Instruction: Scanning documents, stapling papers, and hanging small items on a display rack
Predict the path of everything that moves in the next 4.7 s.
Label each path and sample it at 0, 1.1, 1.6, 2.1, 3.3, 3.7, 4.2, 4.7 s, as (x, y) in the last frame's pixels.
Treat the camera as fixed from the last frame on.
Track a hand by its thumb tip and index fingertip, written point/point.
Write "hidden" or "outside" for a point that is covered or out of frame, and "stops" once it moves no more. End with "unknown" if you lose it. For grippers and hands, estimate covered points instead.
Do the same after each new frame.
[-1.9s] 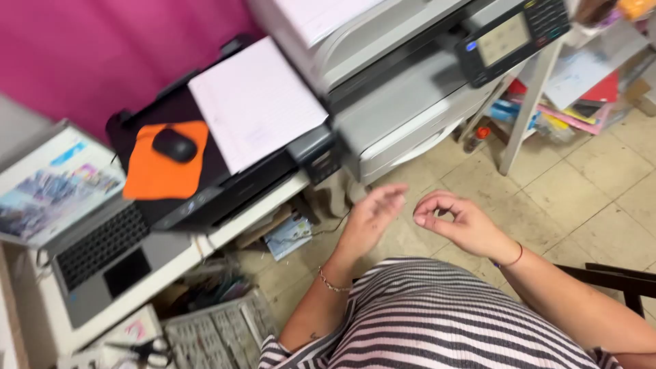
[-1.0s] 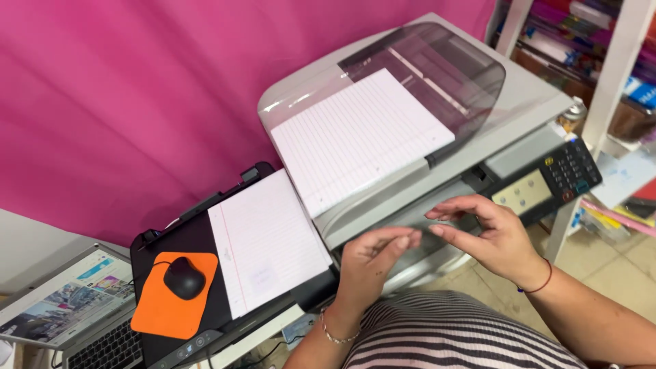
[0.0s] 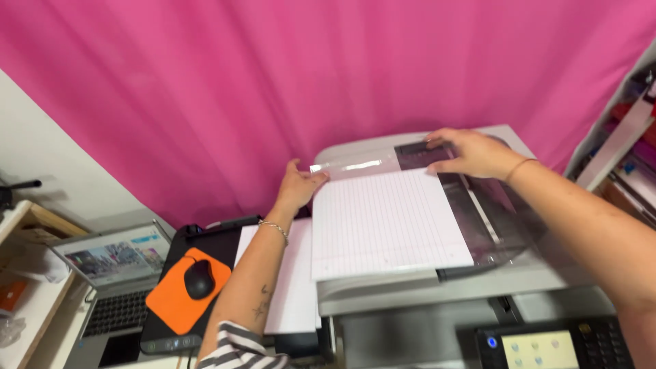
left hand: (327, 177)/(297, 160) (328, 198)/(342, 184) (347, 205)/(338, 182) (346, 205)/(336, 183) (346, 208)/(338, 191) (346, 212)/(322, 178) (347, 210)/(322, 175) (347, 209)/(331, 181)
right hand: (433, 172)/(427, 140) (434, 176)/(419, 162) (466, 161)/(455, 135) (482, 156)/(470, 135) (406, 173)/(401, 153) (337, 178)/(342, 186) (341, 192)/(353, 196) (342, 193)/(355, 195)

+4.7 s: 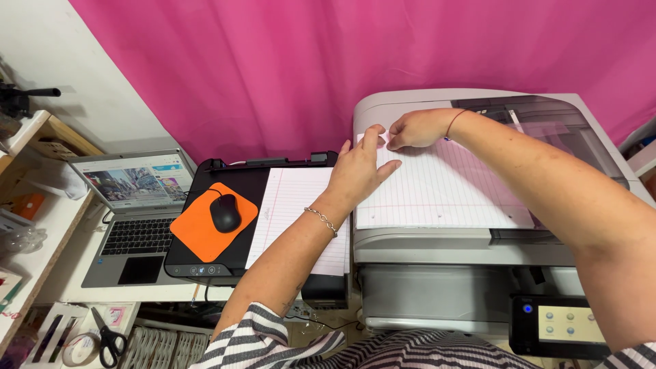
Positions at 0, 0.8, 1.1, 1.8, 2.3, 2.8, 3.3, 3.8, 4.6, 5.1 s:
left hand: (395, 166)/(382, 133) (392, 166)/(384, 138) (382, 190)/(407, 171) outside outside (174, 338)/(185, 334) (173, 303)/(179, 302) outside (394, 252)/(394, 235) (455, 176)/(438, 124)
right hand: (389, 149)/(401, 153) (427, 151)/(451, 140) (425, 193)/(420, 166) outside outside outside outside outside (510, 336)/(515, 319) (481, 163)/(486, 114)

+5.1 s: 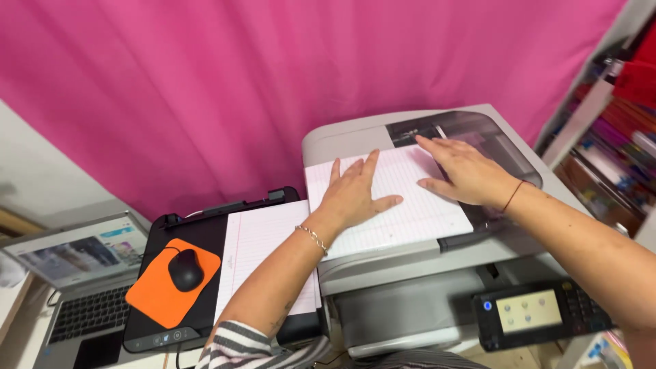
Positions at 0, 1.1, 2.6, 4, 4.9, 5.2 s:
left hand: (399, 201)/(376, 154) (410, 193)/(393, 157) (420, 229)/(417, 215) outside outside outside
right hand: (421, 184)/(416, 139) (397, 163)/(405, 166) (457, 172)/(460, 144) outside outside outside

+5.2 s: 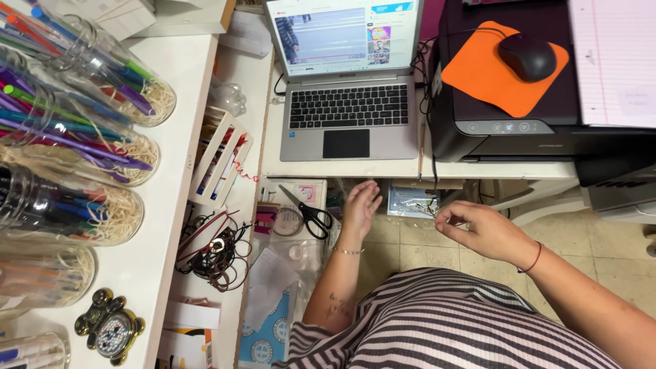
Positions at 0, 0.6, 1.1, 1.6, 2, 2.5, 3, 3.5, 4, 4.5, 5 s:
left hand: (371, 186)/(370, 183) (517, 235)/(521, 237) outside outside outside outside outside outside outside outside outside
right hand: (440, 230)/(439, 224) (556, 231)/(528, 218) outside outside outside outside outside outside outside outside outside

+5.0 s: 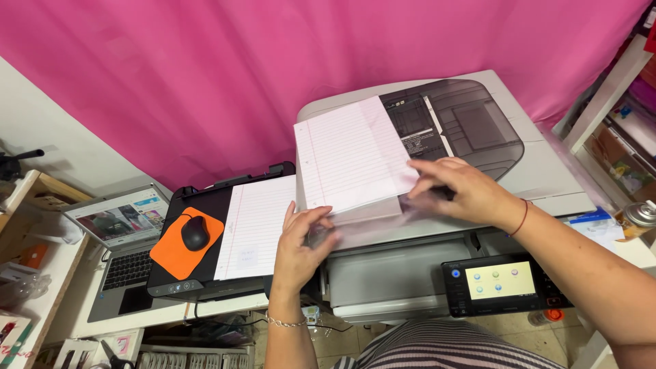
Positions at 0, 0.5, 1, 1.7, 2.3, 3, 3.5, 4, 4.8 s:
left hand: (340, 236)/(330, 208) (416, 227)/(412, 207) (400, 193)/(397, 191) (321, 187)/(326, 170) (409, 194)/(410, 179) stops
right hand: (420, 205)/(406, 162) (426, 214)/(411, 178) (427, 195)/(419, 161) (416, 174)/(417, 134) (417, 159)/(415, 122) (394, 139)/(394, 144) (404, 156)/(406, 159) (388, 150)/(385, 153) (386, 131)/(380, 132)

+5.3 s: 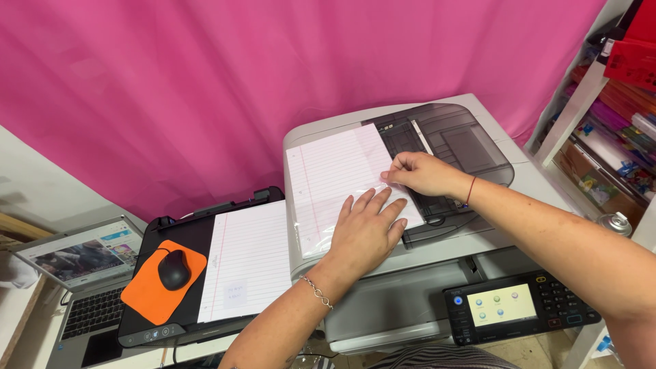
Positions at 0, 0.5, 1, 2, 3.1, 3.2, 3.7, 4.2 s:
lined paper stack in clear plastic sleeve: (348, 189) (349, 189) (348, 190) (334, 212) hidden hidden hidden hidden
left hand: (403, 222)/(403, 202) (404, 221)/(404, 202) (404, 223)/(402, 205) outside outside outside outside outside
right hand: (388, 179)/(393, 182) (389, 182)/(396, 183) (389, 180)/(413, 180) (377, 330)/(370, 332) outside outside outside outside

